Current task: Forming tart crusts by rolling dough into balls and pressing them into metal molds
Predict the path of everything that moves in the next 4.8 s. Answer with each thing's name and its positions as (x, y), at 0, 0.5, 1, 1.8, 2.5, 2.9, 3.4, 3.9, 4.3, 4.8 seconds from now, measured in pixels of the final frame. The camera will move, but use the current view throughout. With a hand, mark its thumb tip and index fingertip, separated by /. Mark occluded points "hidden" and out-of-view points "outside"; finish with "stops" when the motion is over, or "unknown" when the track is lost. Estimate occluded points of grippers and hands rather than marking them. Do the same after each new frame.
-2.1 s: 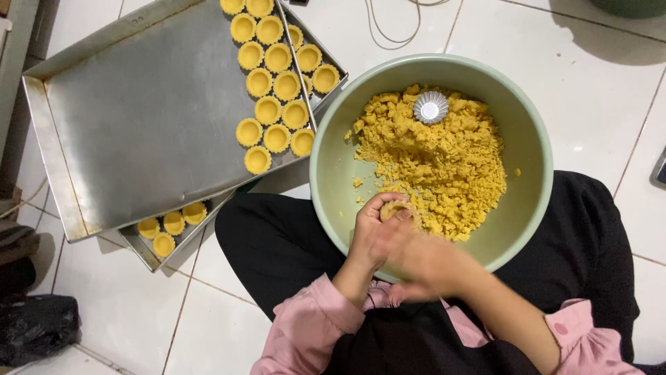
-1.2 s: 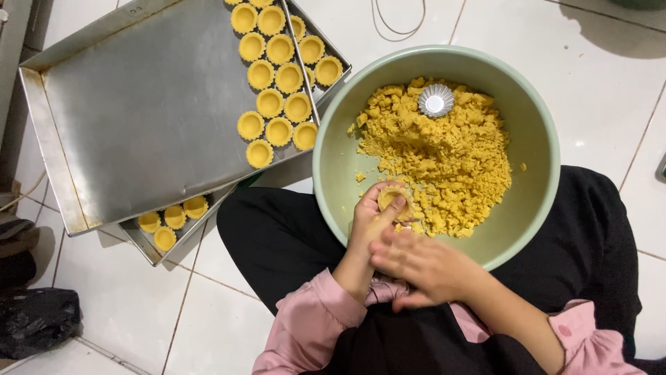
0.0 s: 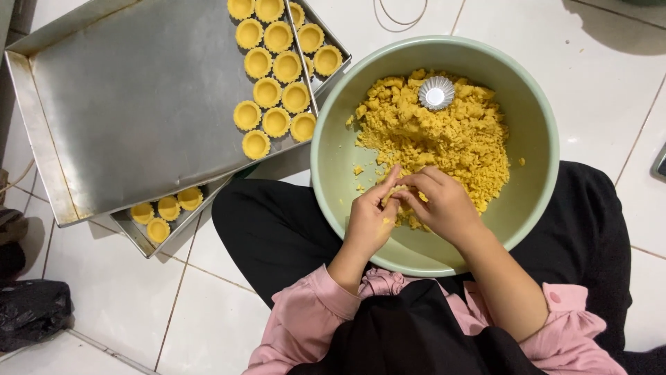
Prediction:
fluted tart mold lined with dough: (399, 194) (400, 189) (399, 193) (398, 196) (399, 199) (398, 203) (408, 198) (428, 203) (426, 209) (415, 207)
left hand: (395, 198)/(397, 162) (395, 198)/(397, 165) (392, 198)/(402, 167) (394, 199)/(405, 168) (392, 198)/(400, 176) (365, 167)/(410, 153) (381, 173)/(404, 151) (394, 170)/(434, 148) (386, 176)/(431, 151) (389, 176)/(423, 164)
right hand: (403, 190)/(402, 183) (401, 188)/(406, 179) (402, 190)/(403, 181) (401, 192)/(404, 184) (415, 184)/(410, 175) (433, 202)/(424, 148) (416, 181)/(398, 150) (444, 265)/(430, 141) (450, 277)/(423, 152) (495, 200)/(405, 170)

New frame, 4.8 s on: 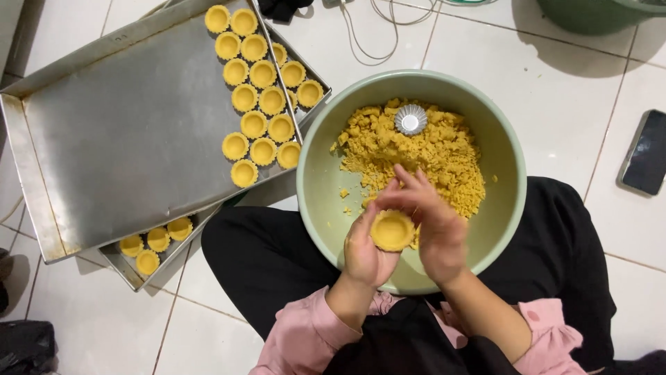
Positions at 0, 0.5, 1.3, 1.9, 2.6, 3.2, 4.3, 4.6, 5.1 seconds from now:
fluted tart mold lined with dough: (391, 230) (376, 236) (374, 235) (211, 124) (220, 124) stops
ball of yellow dough: hidden hidden hidden hidden hidden (417, 240) (377, 198) (366, 198) (379, 206)
left hand: (366, 201)/(397, 189) (352, 197)/(387, 213) (353, 190)/(395, 212) (212, 130)/(207, 113) (357, 183)/(357, 172) (348, 177)/(350, 171) (396, 193)/(386, 176) (391, 200)/(376, 163) (364, 180)/(373, 175)
right hand: (459, 222)/(379, 196) (386, 224)/(379, 214) (407, 199)/(393, 193) (375, 217)/(375, 211) (356, 210)/(356, 190) (415, 233)/(405, 243) (385, 214)/(391, 180) (384, 209)/(375, 194) (397, 181)/(385, 167)

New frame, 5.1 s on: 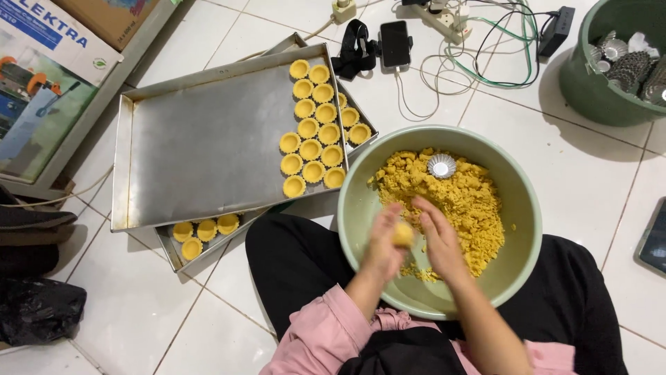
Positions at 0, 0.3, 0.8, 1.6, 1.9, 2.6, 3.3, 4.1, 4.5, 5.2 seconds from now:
fluted metal tart mold: (441, 166) (441, 166) (441, 166) (441, 163) (392, 217) (392, 226) (399, 226) (403, 229) (399, 227) (404, 233)
ball of yellow dough: (402, 234) (403, 241) (392, 251) (395, 231) (394, 230) (392, 229) (400, 227) (402, 231) (397, 228) (402, 236)
left hand: (392, 208)/(400, 207) (390, 221)/(416, 222) (365, 219)/(401, 209) (341, 205)/(357, 205) (393, 223)/(396, 215) (406, 239)/(395, 214) (399, 233)/(396, 215) (402, 235)/(404, 219) (397, 234)/(400, 222) (401, 240)/(401, 225)
right hand: (422, 213)/(412, 200) (413, 206)/(409, 178) (393, 244)/(381, 210) (446, 188)/(449, 180) (404, 245)/(400, 233) (399, 245)/(397, 212) (409, 229)/(404, 218) (408, 230)/(406, 219) (404, 231)/(403, 219) (410, 234)/(407, 224)

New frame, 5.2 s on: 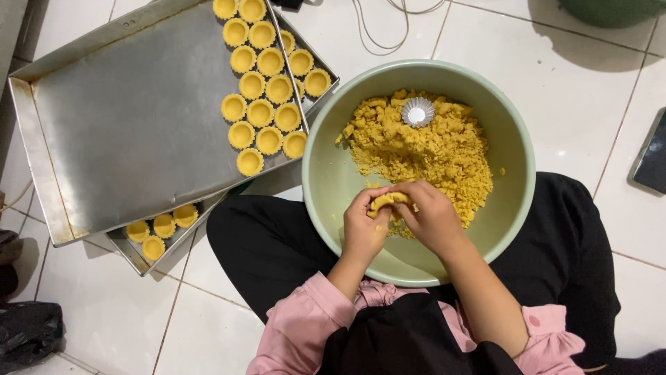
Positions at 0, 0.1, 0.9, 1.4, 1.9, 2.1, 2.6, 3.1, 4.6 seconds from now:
ball of yellow dough: (389, 201) (390, 199) (394, 201) (393, 202) (377, 200) (383, 212) (385, 213) (375, 207) (380, 212)
right hand: (397, 199)/(393, 189) (397, 199)/(397, 188) (394, 204)/(397, 191) (395, 204)/(397, 191) (386, 254)/(388, 195) (397, 229)/(413, 165) (393, 247)/(399, 186) (387, 248)/(380, 202) (390, 257)/(381, 203)

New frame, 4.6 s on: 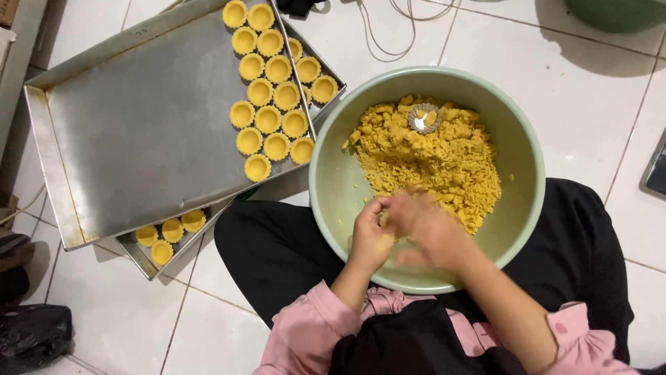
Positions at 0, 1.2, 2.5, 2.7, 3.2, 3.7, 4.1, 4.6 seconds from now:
fluted metal tart mold: (387, 217) (389, 217) (404, 214) (404, 217) (408, 218) (407, 216) (409, 225) (396, 225)
ball of yellow dough: (386, 217) (388, 215) (404, 212) (404, 215) (408, 217) (407, 213) (409, 223) (396, 225)
left hand: (401, 216)/(399, 201) (401, 213)/(394, 200) (403, 219)/(400, 200) (406, 222)/(402, 189) (402, 226)/(414, 194) (404, 222)/(405, 187) (402, 230)/(413, 195) (366, 199)/(403, 179)
right hand: (396, 263)/(387, 208) (392, 280)/(390, 233) (407, 211)/(408, 198) (409, 211)/(408, 200) (407, 219)/(411, 208) (411, 211)/(414, 203) (409, 222)/(411, 213) (412, 240)/(407, 185)

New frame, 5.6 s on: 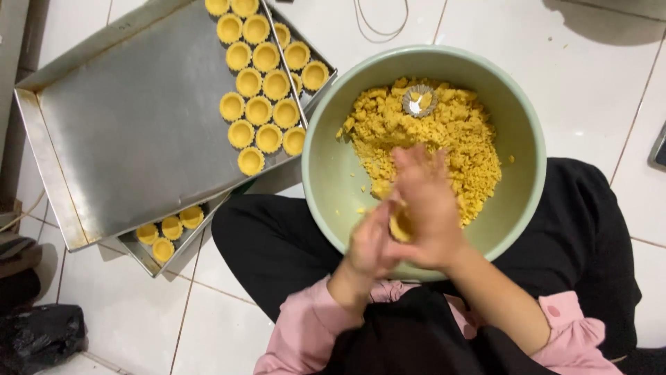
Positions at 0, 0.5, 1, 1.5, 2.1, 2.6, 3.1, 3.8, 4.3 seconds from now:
fluted metal tart mold: (402, 223) (403, 225) (402, 225) (391, 228) (392, 232) (303, 184) (265, 111) (214, 82) (214, 82)
ball of yellow dough: (401, 223) (403, 225) (402, 225) (391, 228) (392, 232) (303, 184) (265, 111) (214, 82) (214, 82)
left hand: (385, 201)/(410, 185) (362, 206)/(403, 180) (367, 197)/(405, 182) (355, 192)/(406, 201) (364, 191)/(408, 209) (296, 186)/(296, 162) (254, 112)/(246, 95) (305, 151)/(307, 140) (349, 168)/(353, 160)
right hand: (377, 253)/(390, 163) (458, 250)/(394, 182) (405, 212)/(379, 189) (386, 221)/(384, 208) (384, 224)/(387, 214) (436, 219)/(428, 211) (444, 277)/(441, 271) (354, 149)/(343, 131) (380, 204)/(381, 188)

